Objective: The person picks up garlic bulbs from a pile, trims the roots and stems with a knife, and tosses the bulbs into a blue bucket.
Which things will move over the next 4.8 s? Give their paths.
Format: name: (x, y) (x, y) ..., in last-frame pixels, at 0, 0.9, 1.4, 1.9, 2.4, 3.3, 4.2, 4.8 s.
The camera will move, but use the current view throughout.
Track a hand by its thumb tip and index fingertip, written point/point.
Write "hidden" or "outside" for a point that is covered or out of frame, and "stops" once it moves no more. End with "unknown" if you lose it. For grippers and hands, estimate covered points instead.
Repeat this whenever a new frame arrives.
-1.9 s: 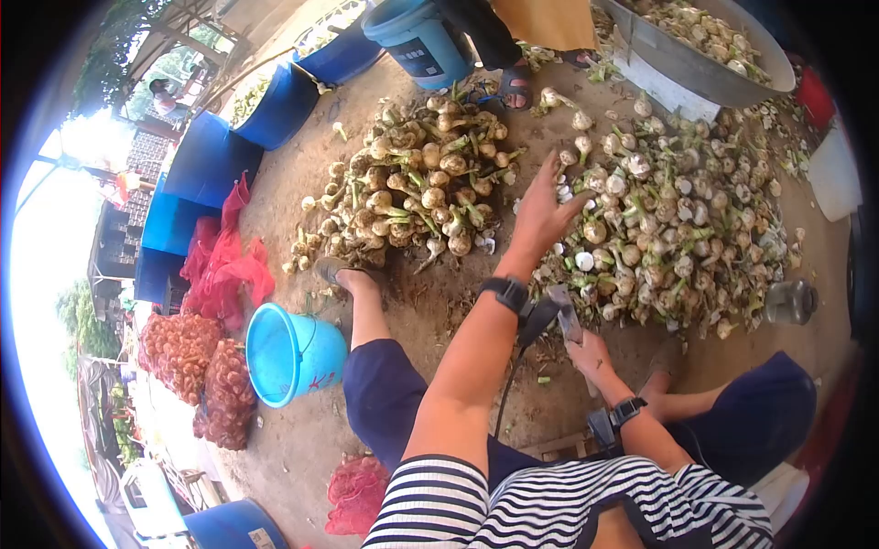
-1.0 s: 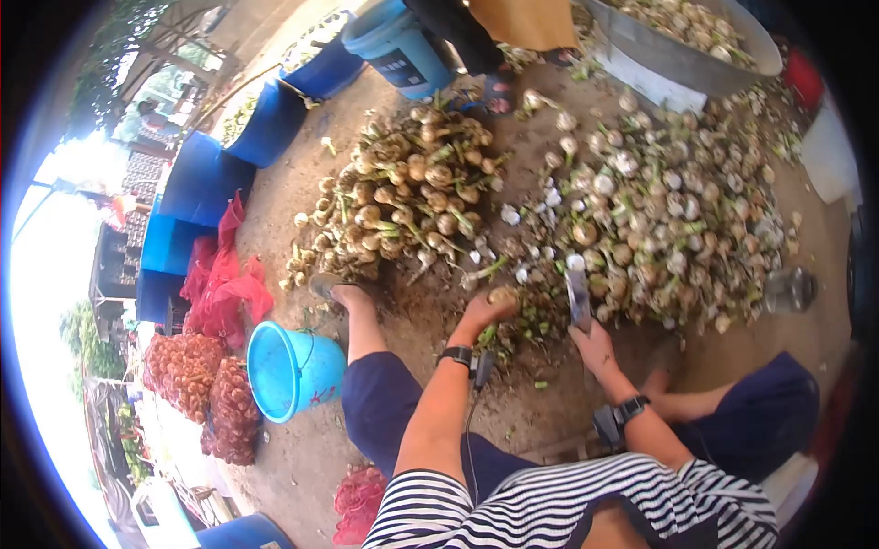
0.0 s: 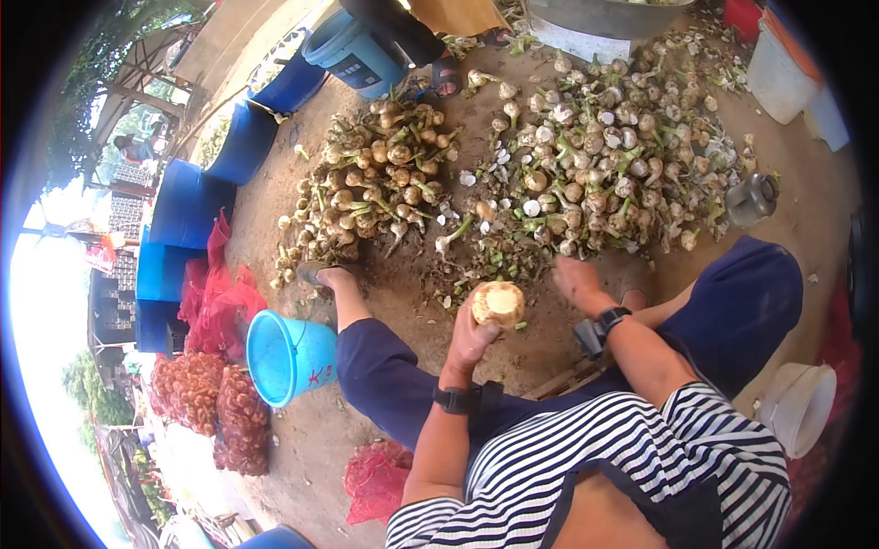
broad-bladed knife: (502, 269) (539, 268) (539, 250) (524, 230) (467, 286) (536, 262) (531, 251) (481, 253)
garlic bulb: (497, 303) (507, 153) hidden hidden hidden hidden hidden hidden
garlic bulb: (444, 243) (444, 243) (433, 233) (467, 248) (471, 280) (461, 257) hidden hidden
garlic bulb: hidden hidden hidden hidden hidden hidden (417, 215) (480, 257)
left hand: (495, 320)/(493, 281) (523, 195)/(491, 162) (434, 247)/(432, 242) (474, 251)/(468, 243) (479, 291)/(482, 287) (468, 257)/(461, 243) (424, 217)/(409, 215) (488, 256)/(488, 255)
right hand: (551, 272)/(555, 270) (542, 281)/(550, 280) (545, 269)/(551, 272) (533, 257)/(538, 251) (498, 294)/(499, 284) (544, 275)/(549, 271) (533, 271)/(537, 272) (511, 267)/(510, 259)

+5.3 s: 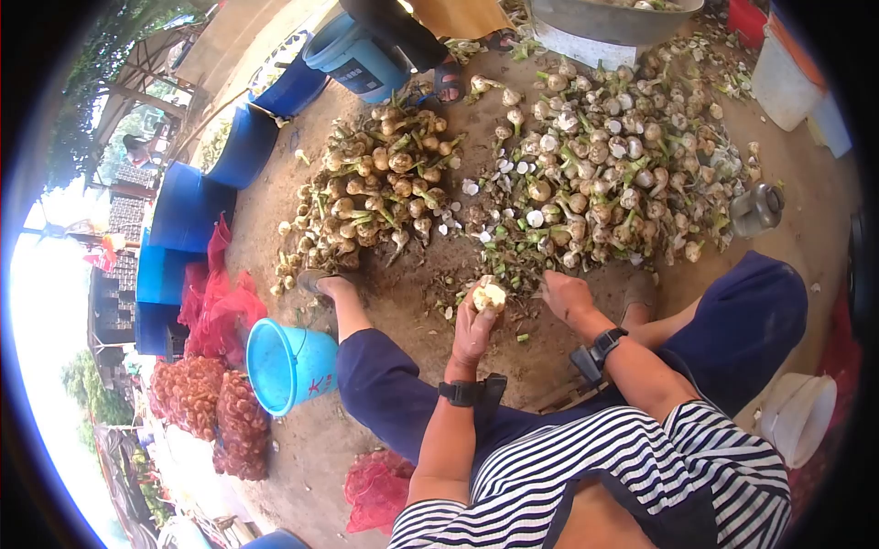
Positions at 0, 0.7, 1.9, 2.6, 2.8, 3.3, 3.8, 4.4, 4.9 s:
broad-bladed knife: (537, 279) (537, 272) (490, 264) (540, 269) (503, 248) (534, 280) (537, 265) (489, 258) (542, 261)
garlic bulb: (489, 296) (463, 249) hidden hidden hidden hidden hidden hidden hidden
garlic bulb: hidden hidden (490, 271) (496, 285) (472, 283) (539, 138) hidden hidden hidden
garlic bulb: (400, 237) (400, 237) (400, 237) (400, 237) (400, 237) (400, 237) (393, 240) (485, 265) (502, 280)
left hand: (495, 310)/(500, 291) (481, 251)/(462, 238) (500, 275)/(493, 269) (505, 304)/(486, 274) (479, 282)/(467, 269) (551, 178)/(523, 143) (412, 231)/(389, 239) (497, 265)/(493, 266) (516, 300)/(494, 258)
right hand: (542, 289)/(544, 282) (546, 295)/(553, 292) (519, 277)/(521, 271) (545, 283)/(551, 281) (520, 271)/(523, 264) (532, 292)/(539, 292) (538, 284)/(543, 283) (514, 272)/(515, 264) (548, 277)/(555, 275)

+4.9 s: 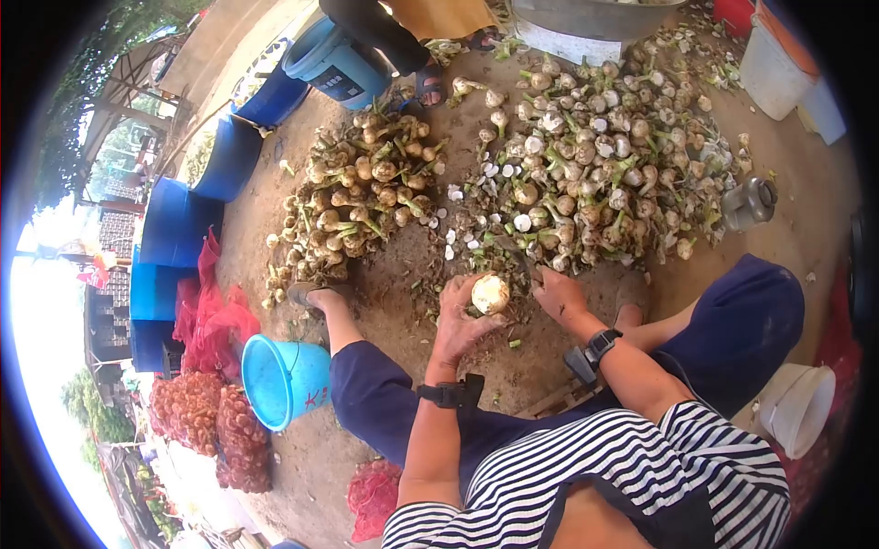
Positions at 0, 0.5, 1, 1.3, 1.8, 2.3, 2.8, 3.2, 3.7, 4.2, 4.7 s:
broad-bladed knife: (530, 269) (502, 269) (522, 270) (528, 271) (495, 255) (468, 299) (490, 259) (531, 272) (526, 274) (505, 245) (485, 291)
garlic bulb: (489, 294) (454, 280) hidden hidden hidden hidden hidden hidden hidden hidden hidden
garlic bulb: hidden hidden hidden (397, 196) (464, 265) (469, 296) (454, 303) (464, 257) hidden hidden hidden
garlic bulb: hidden hidden (428, 213) (428, 213) (428, 213) (428, 213) (428, 213) (428, 213) (420, 212) (478, 261) (483, 286)
left hand: (504, 313)/(480, 272) (459, 282)/(455, 270) (459, 190)/(436, 168) (409, 199)/(388, 191) (470, 274)/(461, 260) (483, 305)/(485, 305) (467, 300)/(449, 290) (471, 251)/(456, 243) (431, 217)/(427, 194) (484, 254)/(477, 247) (495, 299)/(486, 287)
right hand: (538, 285)/(544, 282) (515, 286)/(520, 277) (526, 292)/(532, 295) (530, 292)/(535, 293) (514, 283)/(519, 277) (504, 303)/(502, 294) (511, 279)/(514, 273) (540, 295)/(547, 296) (530, 294)/(537, 296) (519, 268)/(524, 263) (512, 297)/(513, 289)

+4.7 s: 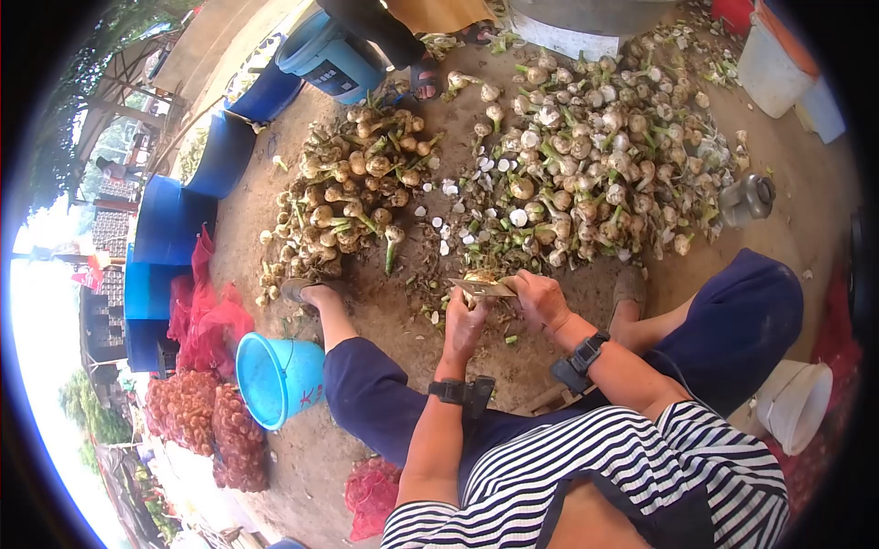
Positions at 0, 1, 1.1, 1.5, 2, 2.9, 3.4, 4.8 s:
broad-bladed knife: (482, 287) (522, 284) (519, 290) (525, 273) (493, 242) (508, 258) (531, 285) (466, 277)
garlic bulb: (479, 281) (437, 197) (456, 28) hidden hidden hidden hidden hidden
garlic bulb: (394, 233) (394, 233) (394, 233) (391, 233) (464, 248) (474, 287) (442, 271) hidden
left hand: (492, 295)/(483, 283) (429, 190)/(419, 182) (484, 103)/(432, 69) (405, 230)/(376, 240) (465, 246)/(467, 244) (495, 306)/(468, 272) (440, 266)/(434, 257) (474, 284)/(468, 273)
right hand: (508, 292)/(510, 284) (528, 299)/(535, 296) (520, 300)/(529, 299) (530, 293)/(534, 292) (509, 269)/(514, 263) (525, 281)/(528, 275) (537, 300)/(543, 298) (499, 288)/(498, 281)

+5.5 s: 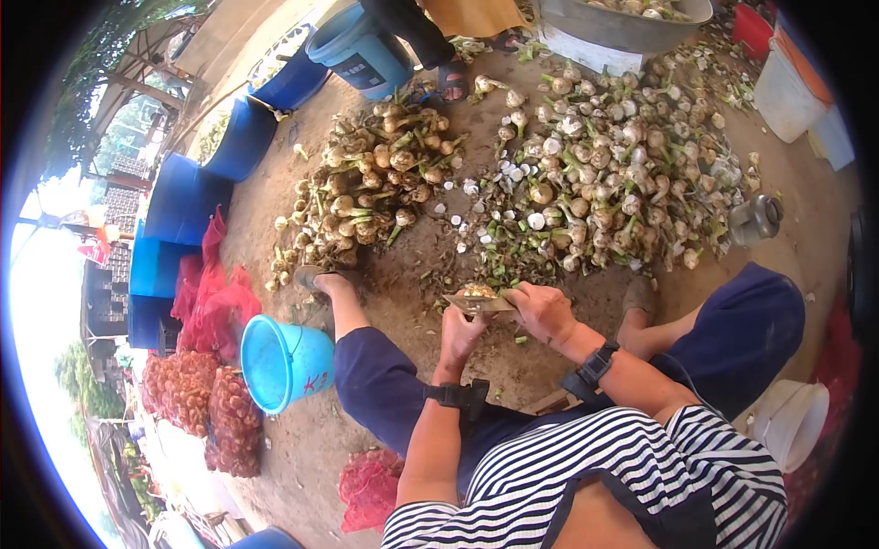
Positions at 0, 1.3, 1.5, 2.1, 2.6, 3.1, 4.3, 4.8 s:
broad-bladed knife: (479, 303) (528, 282) (538, 277) (525, 249) (486, 294) (536, 271) stops
garlic bulb: (405, 217) (405, 217) (409, 213) (464, 246) (485, 289) (502, 295) hidden hidden
left hand: (495, 307)/(483, 293) (506, 107)/(463, 69) (425, 202)/(395, 205) (470, 240)/(453, 241) (505, 299)/(497, 291) (522, 327)/(499, 275) (435, 196)/(410, 186) (433, 240)/(417, 229)
right hand: (514, 304)/(514, 297) (531, 299)/(539, 299) (539, 299)/(543, 299) (529, 274)/(533, 270) (519, 303)/(517, 291) (548, 289)/(554, 288) (538, 295)/(542, 297) (531, 292)/(536, 293)

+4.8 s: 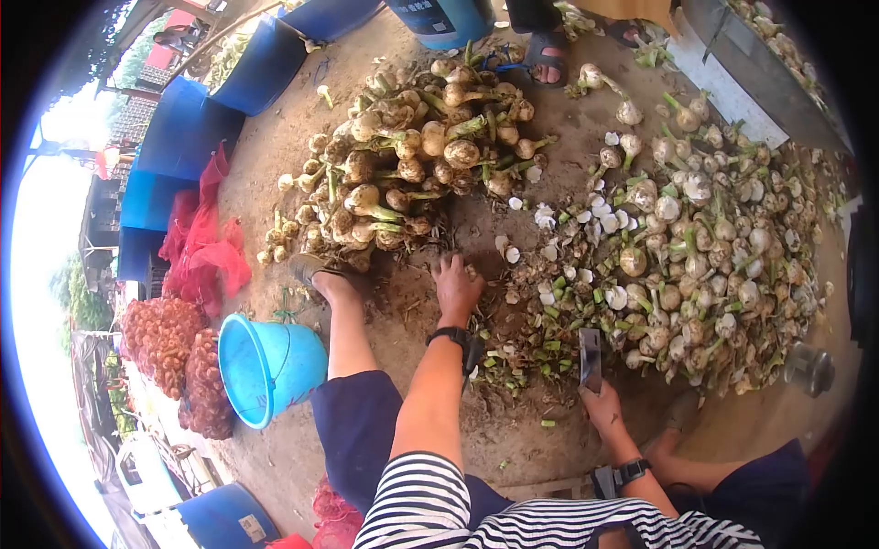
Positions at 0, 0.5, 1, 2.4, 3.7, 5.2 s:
broad-bladed knife: (591, 361) (589, 361) (594, 352) (565, 324) hidden (463, 506)
garlic bulb: hidden (429, 229) (357, 326) hidden hidden hidden
garlic bulb: hidden hidden hidden (296, 305) (291, 298) (348, 537)
left hand: (479, 278)/(460, 256) (453, 238)/(425, 229) (340, 325)/(335, 301) (458, 477)/(460, 469) (324, 299)/(301, 287) (378, 488)/(389, 427)
right hand: (582, 388)/(585, 386) (579, 390)/(581, 390) (581, 388)/(584, 381) (554, 353)/(558, 354) (600, 321)/(607, 310) (464, 511)/(476, 507)

